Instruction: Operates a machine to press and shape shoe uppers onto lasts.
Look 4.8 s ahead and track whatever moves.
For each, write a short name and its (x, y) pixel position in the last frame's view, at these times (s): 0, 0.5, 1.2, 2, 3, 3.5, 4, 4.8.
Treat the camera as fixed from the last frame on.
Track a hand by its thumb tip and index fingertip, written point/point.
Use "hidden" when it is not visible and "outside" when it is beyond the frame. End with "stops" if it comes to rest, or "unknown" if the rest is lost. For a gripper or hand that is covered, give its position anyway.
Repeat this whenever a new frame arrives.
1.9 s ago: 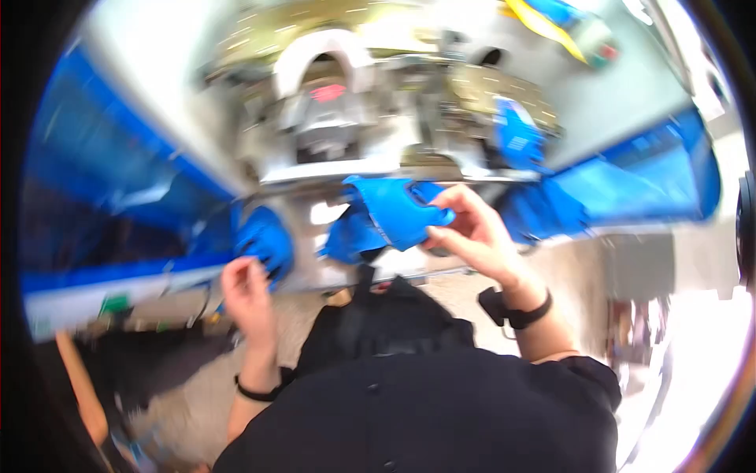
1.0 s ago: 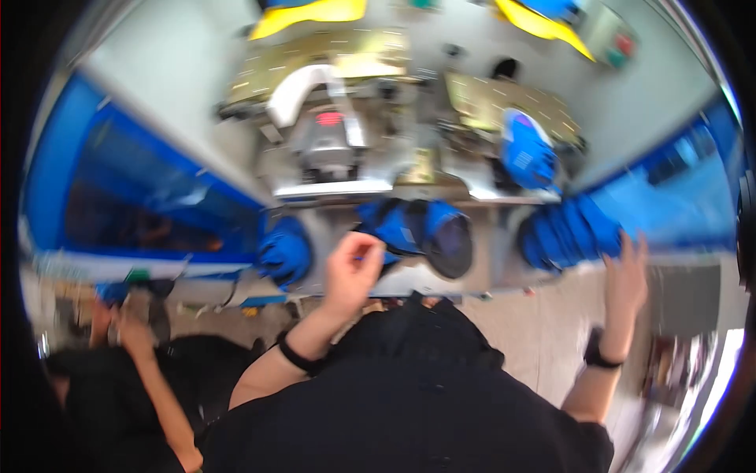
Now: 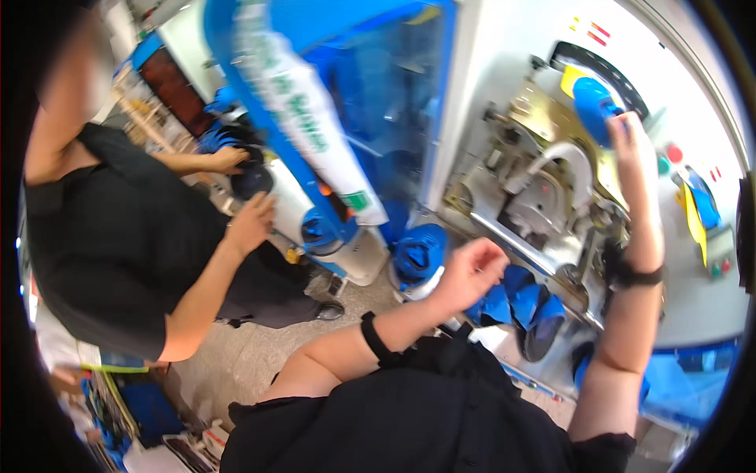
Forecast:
blue shoe upper: (597, 110) (542, 226) (540, 209) stops
blue shoe upper: (542, 325) (542, 325) (542, 325) (542, 325) (546, 328) (584, 331) (583, 229) (621, 82)
left hand: (504, 262)/(503, 261) (511, 239)/(521, 243) (514, 220)/(519, 231) (509, 214)/(513, 231) (484, 224)/(490, 246) (558, 302)/(559, 337) (568, 296)/(587, 249) (480, 241)/(492, 246)
right hand: (611, 120)/(611, 123) (520, 268)/(534, 256) (519, 219)/(532, 206) (515, 217)/(534, 203) (572, 309)/(574, 306) (580, 349)/(607, 331) (574, 315)/(598, 308) (637, 183)/(649, 183)

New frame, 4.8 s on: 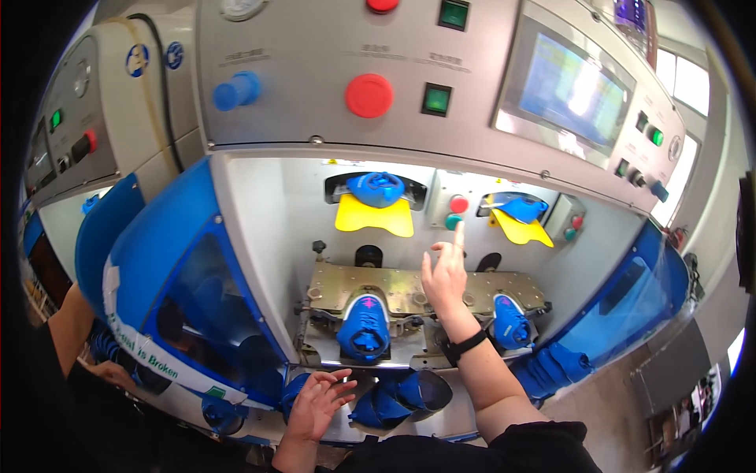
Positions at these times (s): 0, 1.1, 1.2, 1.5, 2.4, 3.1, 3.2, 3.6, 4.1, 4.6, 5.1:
blue shoe upper: (510, 322) (459, 369) (453, 371) (380, 406) (302, 398) stops
blue shoe upper: (522, 207) (522, 207) (522, 207) (522, 207) (522, 207) (536, 284) (521, 324) (514, 324) (510, 316) stops
left hand: (320, 382)/(334, 380) (464, 401)/(452, 381) (461, 400)/(447, 381) (374, 426)/(342, 410) (295, 425)/(294, 434) (433, 404)/(430, 412) (463, 394)/(465, 388) (504, 341)/(490, 346) (500, 333)/(487, 339) stops
right hand: (425, 256)/(435, 248) (472, 414)/(480, 401) (470, 414)/(476, 401) (443, 436)/(442, 427) (443, 353)/(445, 354) (546, 320)/(549, 313) (527, 362)/(531, 354) (519, 355)/(526, 339) (507, 330)/(506, 320) (504, 331)/(505, 318) (506, 323)/(502, 315)

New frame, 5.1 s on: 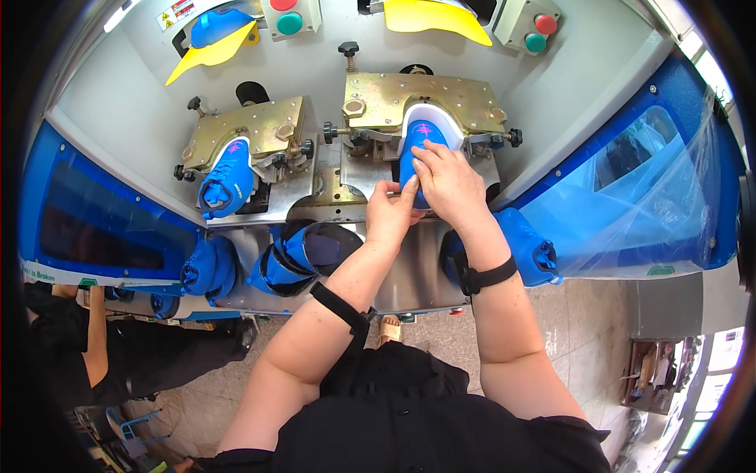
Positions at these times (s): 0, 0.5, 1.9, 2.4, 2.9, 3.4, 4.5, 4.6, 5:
blue shoe upper: (321, 247) (321, 247) (422, 10) outside stops
left hand: (416, 177)/(404, 189) (417, 192)/(411, 195) (288, 208)/(329, 192) (225, 263)/(245, 256) (217, 227)/(232, 223) (227, 201)/(243, 207) (224, 188)/(241, 199) (222, 188)/(238, 198) (216, 204)/(227, 195)
right hand: (420, 163)/(419, 151) (423, 162)/(420, 149) (452, 53)/(461, 28) (518, 58)/(534, 50) (294, 177)/(267, 160) (247, 236)/(233, 209) (314, 330)/(322, 328) (315, 327)/(322, 325) (325, 326)/(329, 319)

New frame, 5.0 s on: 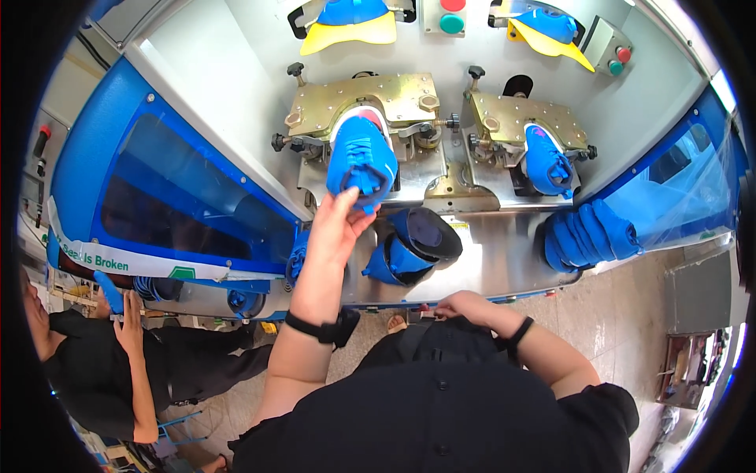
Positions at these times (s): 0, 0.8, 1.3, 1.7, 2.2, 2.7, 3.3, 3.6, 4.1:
blue shoe upper: (361, 160) (569, 256) (632, 219) (617, 220) hidden hidden hidden (621, 224) (621, 224)
blue shoe upper: (352, 11) (352, 11) (352, 11) (352, 11) (352, 11) (352, 11) (352, 11) (347, 12) (359, 168)
left hand: (352, 188)/(355, 182) (562, 302)/(572, 257) (563, 267)/(567, 243) (520, 249)/(521, 233) (425, 221)/(430, 217) (319, 240)/(328, 238) (307, 254)/(312, 252) (337, 236)/(345, 238) (342, 206)/(359, 195)
right hand: (439, 313)/(438, 307) (562, 308)/(576, 307) (639, 242)/(644, 236) (639, 225)/(644, 219) (413, 30)/(414, 25) outside outside (351, 16)/(360, 0) (363, 222)/(360, 204)

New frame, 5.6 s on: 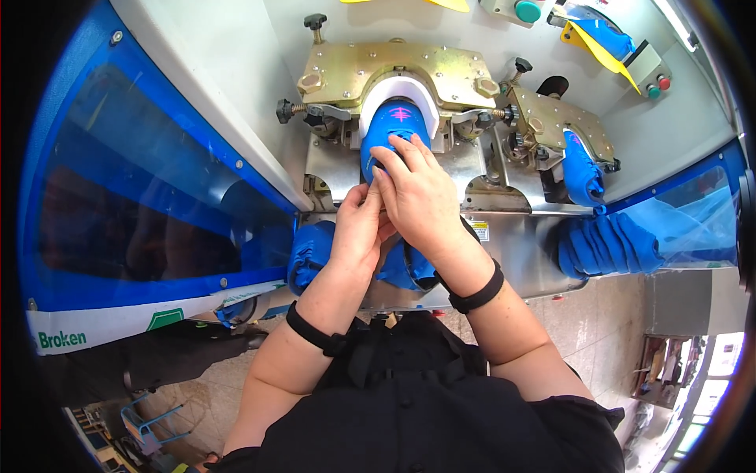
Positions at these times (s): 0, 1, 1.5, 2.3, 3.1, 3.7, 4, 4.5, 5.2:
blue shoe upper: (396, 140) (398, 142) (393, 157) stops
blue shoe upper: (446, 240) (446, 240) (439, 228) (546, 259) (459, 60) outside outside stops
left hand: (376, 175)/(382, 183) (373, 166)/(383, 185) (438, 227)/(427, 228) (533, 274)/(528, 238) (333, 236)/(350, 196) (339, 249)/(363, 233) (392, 232)/(416, 227) (447, 203)/(468, 208) (589, 184)/(572, 184)
right hand: (382, 172)/(379, 151) (388, 165)/(386, 150) (468, 257)/(453, 228) (591, 251)/(594, 247) (509, 184)/(509, 168) outside (501, 63)/(497, 53) (621, 160)/(624, 158) (588, 218)/(595, 206)

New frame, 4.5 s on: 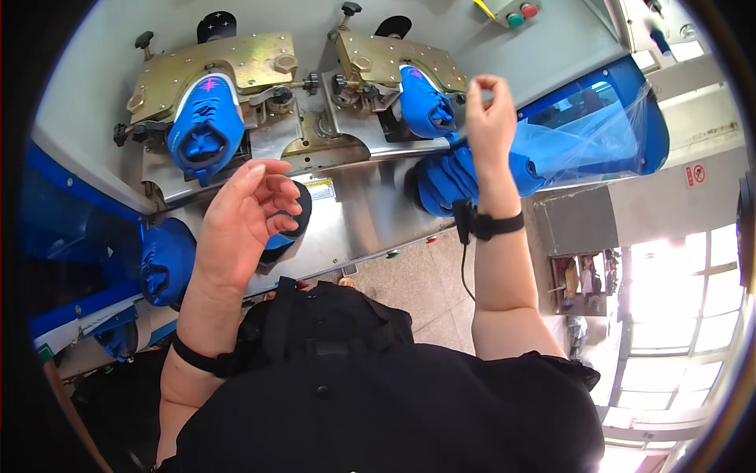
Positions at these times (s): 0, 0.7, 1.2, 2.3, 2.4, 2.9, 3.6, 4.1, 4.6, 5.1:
blue shoe upper: (425, 104) (419, 106) (527, 154) (504, 169) stops
blue shoe upper: outside outside outside outside outside outside (473, 19) (438, 111) (424, 101) (424, 98)
left hand: (249, 164)/(278, 165) (438, 117)/(421, 123) (542, 202)/(522, 170) (401, 190)/(384, 179) (370, 189)/(355, 184) (326, 186)/(327, 182) (391, 183)/(394, 182) (419, 135)/(429, 137) (408, 121)/(411, 137) (409, 118)/(412, 136)
right hand: (472, 85)/(476, 83) (441, 152)/(448, 139) (548, 206)/(563, 188) (522, 167)/(533, 147) (484, 167)/(491, 144) (389, 118)/(394, 110) (467, 41)/(477, 50) (443, 147)/(453, 127) (419, 110)/(415, 100) (419, 107)/(414, 99)

